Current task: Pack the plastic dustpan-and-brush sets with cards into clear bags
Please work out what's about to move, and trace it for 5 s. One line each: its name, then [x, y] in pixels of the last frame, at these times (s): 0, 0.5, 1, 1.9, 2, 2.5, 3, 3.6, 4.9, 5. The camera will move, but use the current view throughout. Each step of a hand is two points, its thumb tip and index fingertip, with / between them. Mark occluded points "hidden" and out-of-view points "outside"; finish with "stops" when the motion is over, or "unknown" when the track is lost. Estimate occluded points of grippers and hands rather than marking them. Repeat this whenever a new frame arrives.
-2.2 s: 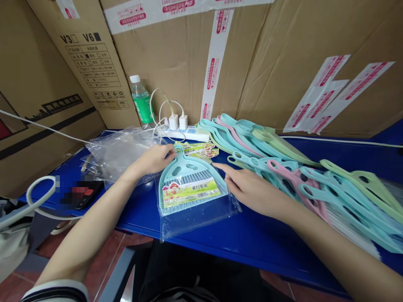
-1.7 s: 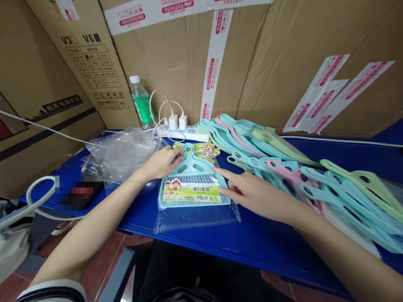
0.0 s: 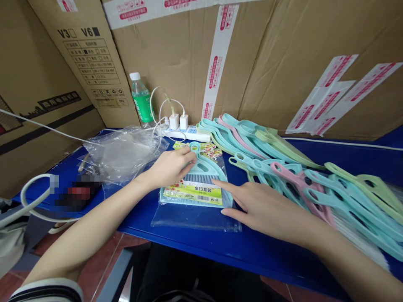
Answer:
blue dustpan set with card in clear bag: [195, 185] [199, 184] [198, 184] [199, 183] [199, 183] [199, 182] [199, 182] [199, 182] [204, 181] [204, 181]
left hand: [191, 163]/[191, 167] [196, 207]/[198, 195] [190, 199]/[195, 198] [189, 198]/[190, 201] [188, 199]/[190, 201] [187, 199]/[191, 202] [182, 200]/[184, 203] [186, 201]/[185, 204] [192, 199]/[192, 202] [192, 197]/[192, 202]
right hand: [226, 203]/[212, 184] [229, 200]/[212, 188] [228, 199]/[212, 187] [222, 197]/[220, 204] [221, 198]/[220, 204] [224, 198]/[219, 206] [224, 195]/[222, 206] [228, 200]/[225, 208] stops

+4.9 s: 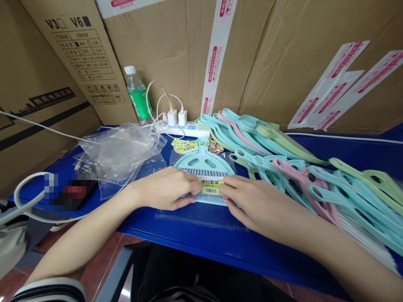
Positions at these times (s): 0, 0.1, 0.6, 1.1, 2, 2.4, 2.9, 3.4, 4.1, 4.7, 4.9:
left hand: [191, 197]/[190, 201] [190, 196]/[190, 201] [180, 194]/[183, 200] [183, 194]/[181, 200] [167, 195]/[180, 200] [167, 196]/[172, 202] [166, 196]/[168, 204] [153, 196]/[167, 203] [168, 206]/[169, 211] [181, 196]/[180, 200] [182, 188]/[179, 197]
right hand: [228, 196]/[226, 206] [228, 195]/[226, 205] [227, 196]/[225, 208] [224, 196]/[231, 208] [236, 200]/[229, 208] [232, 199]/[237, 210] [237, 204]/[239, 215] [250, 214]/[229, 212] [234, 209]/[239, 215] [230, 194]/[232, 206] [229, 193]/[230, 203]

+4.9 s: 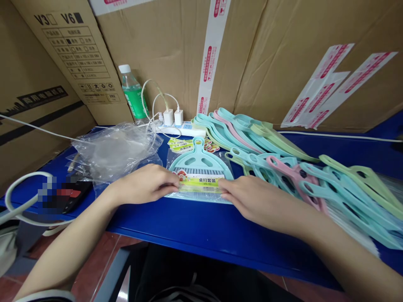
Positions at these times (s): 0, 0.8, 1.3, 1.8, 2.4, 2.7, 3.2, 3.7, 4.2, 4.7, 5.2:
left hand: [178, 188]/[176, 196] [180, 184]/[174, 192] [180, 181]/[176, 186] [177, 180]/[173, 184] [168, 177]/[174, 180] [165, 178]/[181, 182] [175, 183]/[195, 187] [160, 173]/[179, 184] [162, 175]/[170, 186] [180, 183]/[186, 184] [184, 197]/[199, 192]
right hand: [225, 191]/[226, 201] [224, 187]/[221, 190] [215, 185]/[223, 195] [221, 184]/[229, 195] [228, 184]/[219, 182] [231, 187]/[215, 187] [220, 191]/[201, 186] [236, 188]/[222, 198] [237, 184]/[229, 195] [217, 186]/[212, 192] [206, 196]/[206, 198]

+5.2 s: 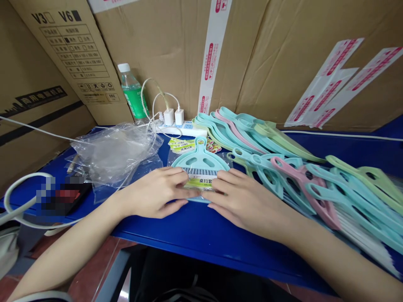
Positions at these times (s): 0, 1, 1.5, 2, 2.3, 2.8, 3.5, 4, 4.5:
left hand: [185, 199]/[200, 194] [184, 194]/[199, 189] [184, 190]/[191, 187] [177, 184]/[178, 187] [172, 183]/[168, 186] [180, 183]/[189, 185] [164, 177]/[177, 183] [171, 176]/[167, 181] [170, 179]/[168, 178]
right hand: [208, 198]/[208, 201] [211, 196]/[201, 193] [217, 194]/[208, 195] [228, 190]/[225, 200] [233, 186]/[235, 197] [219, 188]/[207, 190] [234, 189]/[225, 197] [231, 188]/[230, 191] [234, 186]/[230, 188]

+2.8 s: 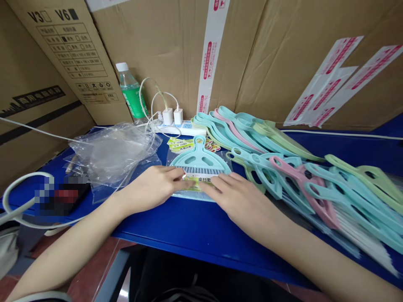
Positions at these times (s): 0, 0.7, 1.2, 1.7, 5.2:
left hand: [178, 183]/[188, 185] [163, 177]/[176, 183] [170, 176]/[166, 181] [169, 178]/[167, 178] [191, 188]/[181, 197]
right hand: [218, 187]/[205, 190] [233, 188]/[224, 196] [230, 188]/[229, 191] [233, 186]/[229, 188] unknown

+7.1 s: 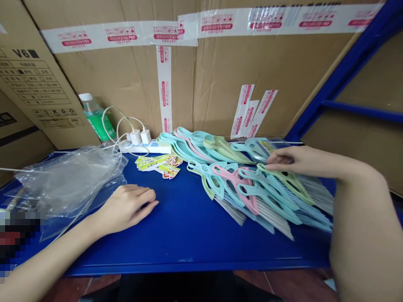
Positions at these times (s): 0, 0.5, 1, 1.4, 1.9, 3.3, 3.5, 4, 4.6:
green dustpan: [227, 150] [227, 150] [238, 154] [230, 152] [210, 143] [172, 193] [175, 202] [171, 222] [169, 229]
green brush with gray bristles: [292, 183] [298, 184] [298, 182] [291, 181] [282, 178] [234, 160] [216, 171] [181, 197] [177, 217]
left hand: [156, 200]/[150, 208] [200, 169]/[200, 166] [228, 152]/[225, 156] [218, 147]/[220, 151] [192, 148]/[195, 151] [149, 211]/[151, 217] [150, 218]/[148, 229] [142, 236]/[136, 254] [143, 235]/[132, 251]
right hand: [261, 168]/[267, 171] [266, 170]/[268, 169] [264, 168]/[258, 171] [252, 164]/[245, 162] [245, 161]/[237, 157] [212, 168]/[201, 162] [193, 180]/[182, 175] [152, 212]/[145, 206] [147, 215]/[134, 206]

